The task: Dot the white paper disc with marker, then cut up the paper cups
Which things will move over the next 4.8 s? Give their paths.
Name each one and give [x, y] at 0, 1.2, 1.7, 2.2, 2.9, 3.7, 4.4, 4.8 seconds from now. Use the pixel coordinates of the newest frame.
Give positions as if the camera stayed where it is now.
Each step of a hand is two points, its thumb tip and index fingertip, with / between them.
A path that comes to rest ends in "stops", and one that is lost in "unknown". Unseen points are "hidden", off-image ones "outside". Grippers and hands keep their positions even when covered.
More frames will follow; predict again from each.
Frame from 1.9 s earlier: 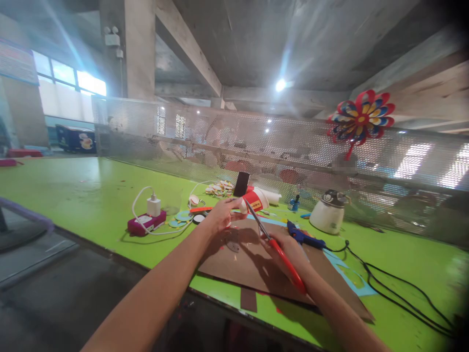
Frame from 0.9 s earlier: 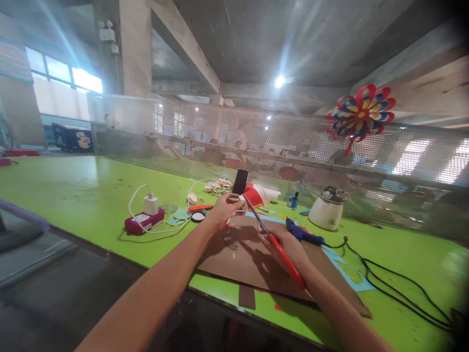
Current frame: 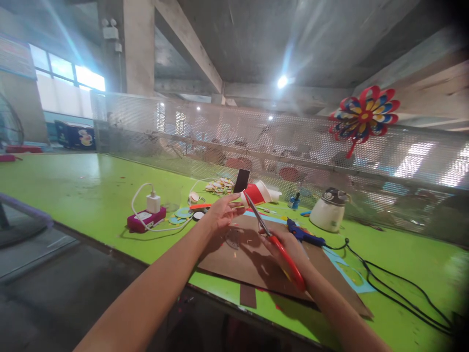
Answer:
red and white paper cup: [256, 194] [257, 196] [258, 197] [258, 197] [257, 199] [247, 220] stops
left hand: [244, 194]/[243, 197] [248, 200]/[243, 196] [248, 199]/[243, 195] [248, 199]/[242, 197] [250, 200]/[243, 200] [248, 201]/[241, 192] [253, 205]/[246, 193] [253, 204]/[247, 192]

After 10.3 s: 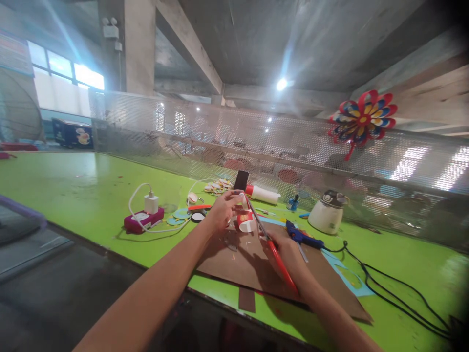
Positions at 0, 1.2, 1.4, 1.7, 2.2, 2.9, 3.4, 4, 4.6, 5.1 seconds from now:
right hand: [264, 240]/[257, 238] [266, 244]/[257, 238] [268, 246]/[257, 237] [268, 244]/[259, 235] [269, 244]/[260, 241] [273, 239]/[264, 226] [271, 244]/[260, 235] stops

